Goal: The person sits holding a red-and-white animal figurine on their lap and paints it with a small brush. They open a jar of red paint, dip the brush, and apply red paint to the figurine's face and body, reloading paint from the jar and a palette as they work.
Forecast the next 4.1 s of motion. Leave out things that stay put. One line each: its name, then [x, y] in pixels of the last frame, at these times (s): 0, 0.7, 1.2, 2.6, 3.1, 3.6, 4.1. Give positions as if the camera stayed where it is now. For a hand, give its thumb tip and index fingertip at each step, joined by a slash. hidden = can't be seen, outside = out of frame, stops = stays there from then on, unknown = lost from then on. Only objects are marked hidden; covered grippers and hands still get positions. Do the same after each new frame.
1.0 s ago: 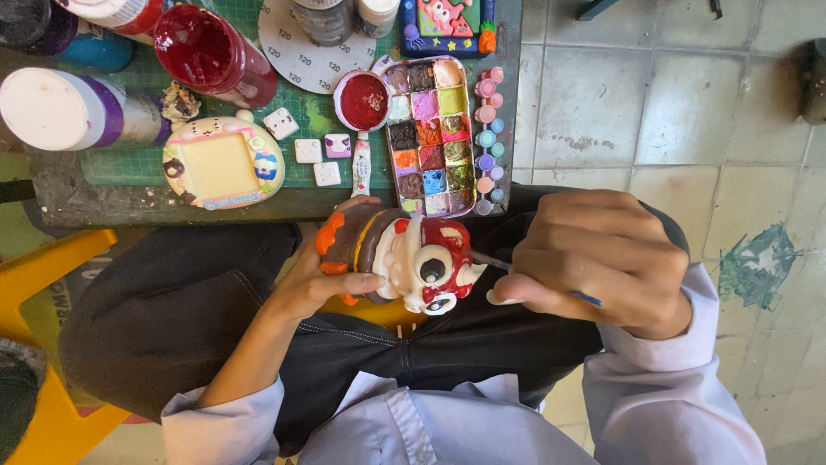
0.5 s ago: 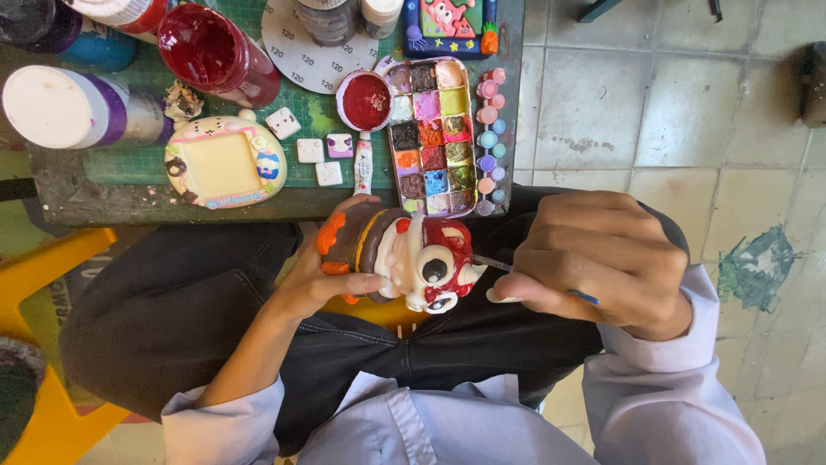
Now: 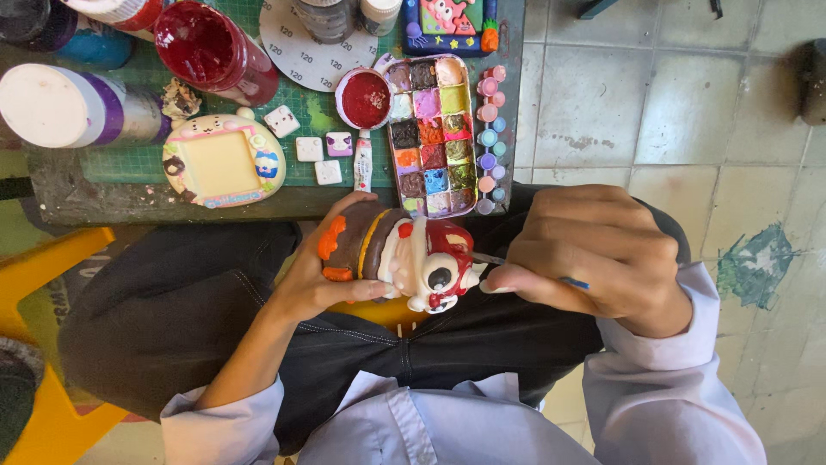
small blue-handled paintbrush: [529, 270] [520, 270] [524, 270] [560, 245] [575, 251] [576, 257] [614, 285]
left hand: [379, 293]/[372, 199] [385, 303]/[376, 202] [385, 304]/[376, 203] [385, 311]/[357, 199] [384, 312]/[357, 199] [381, 313]/[356, 200] [368, 307]/[382, 200]
right hand: [483, 274]/[527, 264] [482, 272]/[526, 268] [484, 269]/[526, 265] [551, 233]/[561, 231] [560, 229]/[573, 237] [578, 233]/[588, 244] [656, 298]/[610, 273]

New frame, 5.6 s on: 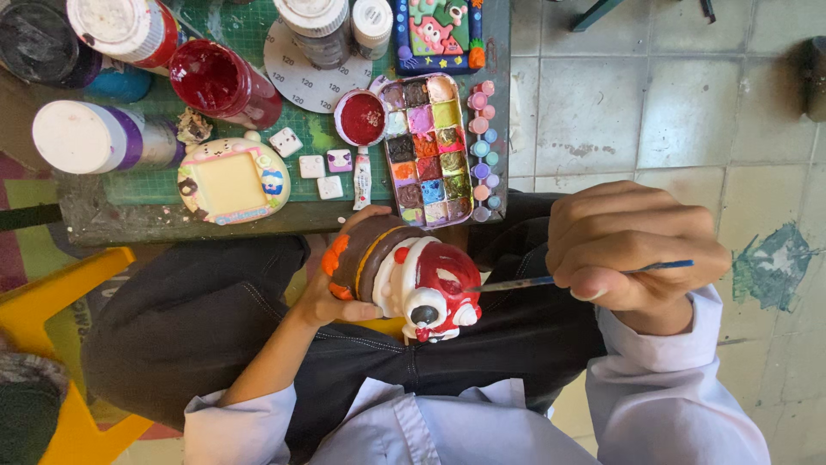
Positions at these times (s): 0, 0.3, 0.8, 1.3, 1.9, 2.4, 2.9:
red-and-white animal figurine: [403, 278] [402, 274] [401, 272] [389, 230] [377, 219] [375, 218] [369, 213]
small blue-handled paintbrush: [581, 276] [570, 272] [574, 269] [602, 258] [558, 254] [547, 247] [594, 226]
left hand: [369, 309]/[382, 210] [371, 309]/[381, 209] [368, 305]/[379, 206] [352, 263]/[362, 201] [340, 252]/[356, 204] [332, 254]/[356, 204] [348, 257]/[328, 196]
right hand: [589, 287]/[573, 269] [582, 285]/[574, 267] [587, 273]/[577, 259] [668, 276]/[625, 256] [559, 270]/[553, 245] [550, 261]/[547, 234] [614, 231]/[591, 205]

